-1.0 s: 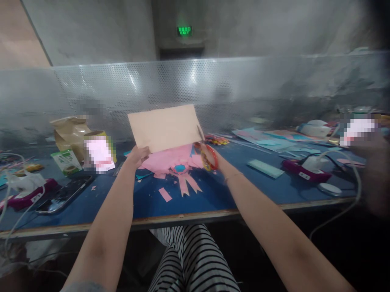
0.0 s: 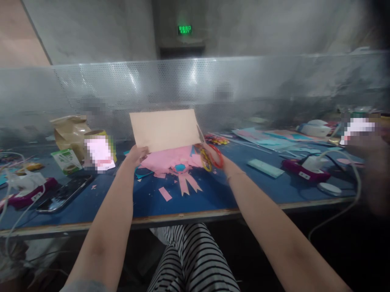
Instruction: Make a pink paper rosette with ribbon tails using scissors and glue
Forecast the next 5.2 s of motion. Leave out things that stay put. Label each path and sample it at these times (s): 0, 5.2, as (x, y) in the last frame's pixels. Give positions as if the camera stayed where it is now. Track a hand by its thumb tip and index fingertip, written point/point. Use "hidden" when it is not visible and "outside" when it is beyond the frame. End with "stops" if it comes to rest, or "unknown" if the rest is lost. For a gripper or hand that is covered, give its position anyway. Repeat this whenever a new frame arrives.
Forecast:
large beige paper sheet: (166, 131) (178, 142)
left hand: (150, 148)/(148, 144) (157, 157)/(157, 153)
right hand: (204, 143)/(200, 152) (210, 138)/(200, 149)

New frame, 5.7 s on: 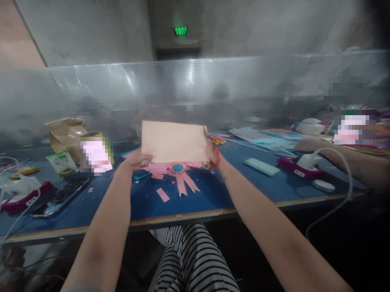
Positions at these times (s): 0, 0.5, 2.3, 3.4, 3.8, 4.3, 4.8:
large beige paper sheet: (175, 143) (176, 145) hidden (141, 151) stops
red and yellow scissors: (212, 150) (213, 151) (208, 149) (205, 150) (204, 159) (196, 164) (196, 162)
narrow beige paper strip: hidden hidden (195, 146) (188, 149) (185, 150) (171, 151) (173, 148)

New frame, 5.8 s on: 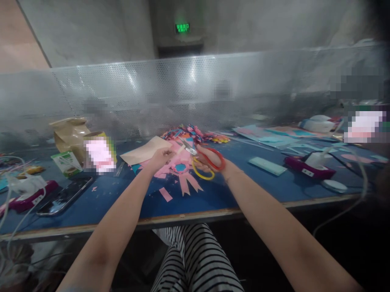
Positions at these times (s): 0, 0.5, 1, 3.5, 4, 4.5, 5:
narrow beige paper strip: (179, 152) (173, 144) (174, 148) (167, 166) (167, 163) (187, 164) (175, 147)
left hand: (176, 154)/(175, 155) (170, 151)/(169, 151) (172, 156)/(171, 153) (166, 166)/(164, 168) (166, 163)/(166, 164) (178, 161)/(178, 161) (182, 158)/(177, 160)
right hand: (197, 145)/(196, 162) (197, 144)/(201, 157) (193, 150)/(199, 149) unknown

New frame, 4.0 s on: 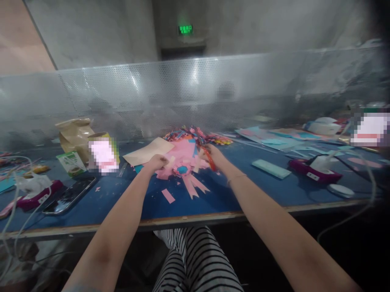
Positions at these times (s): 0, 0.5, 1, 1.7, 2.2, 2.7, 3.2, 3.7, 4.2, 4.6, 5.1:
red and yellow scissors: (207, 156) (203, 156) (201, 154) (197, 164) (197, 162) (196, 163) (196, 162) stops
narrow beige paper strip: (169, 164) (189, 166) (177, 149) (168, 146) (168, 144) (169, 144) (169, 145) (168, 142) stops
left hand: (168, 164)/(168, 165) (181, 162)/(181, 162) (184, 160)/(180, 162) (176, 152)/(175, 151) (176, 151)/(175, 150) (175, 152)/(176, 150) (174, 153)/(176, 151) (168, 147)/(168, 147) (168, 145)/(166, 148) (165, 141)/(163, 144) (164, 141)/(163, 144)
right hand: (200, 158)/(202, 149) (193, 157)/(197, 149) (190, 156)/(195, 148) (190, 168)/(189, 162) (191, 166)/(189, 161) (190, 167)/(191, 162) (190, 167)/(191, 161) (191, 166)/(191, 161) (192, 166)/(191, 160) (194, 162)/(192, 158) (190, 161)/(189, 159)

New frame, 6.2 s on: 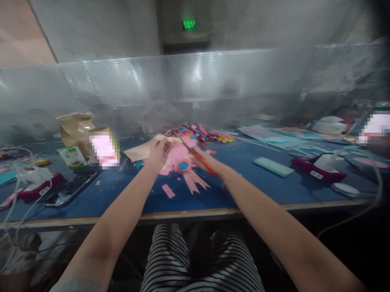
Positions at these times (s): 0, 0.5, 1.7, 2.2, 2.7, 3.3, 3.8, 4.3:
red and yellow scissors: (197, 156) (197, 155) (196, 156) (197, 154) (205, 149) (192, 143) (197, 144) (199, 150)
narrow beige paper strip: (168, 139) (167, 138) (165, 139) (165, 138) (170, 144) (182, 149) hidden hidden
left hand: (167, 138)/(165, 140) (167, 138)/(165, 140) (165, 138)/(163, 140) (164, 136)/(163, 139) (170, 141)/(168, 142) (177, 147)/(177, 149) (166, 160)/(169, 158) (165, 158)/(165, 158)
right hand: (189, 159)/(189, 155) (190, 159)/(189, 155) (190, 159)/(190, 154) (190, 159)/(190, 154) (195, 147)/(198, 143) (187, 143)/(188, 137) (190, 144)/(192, 138) (190, 149)/(194, 143)

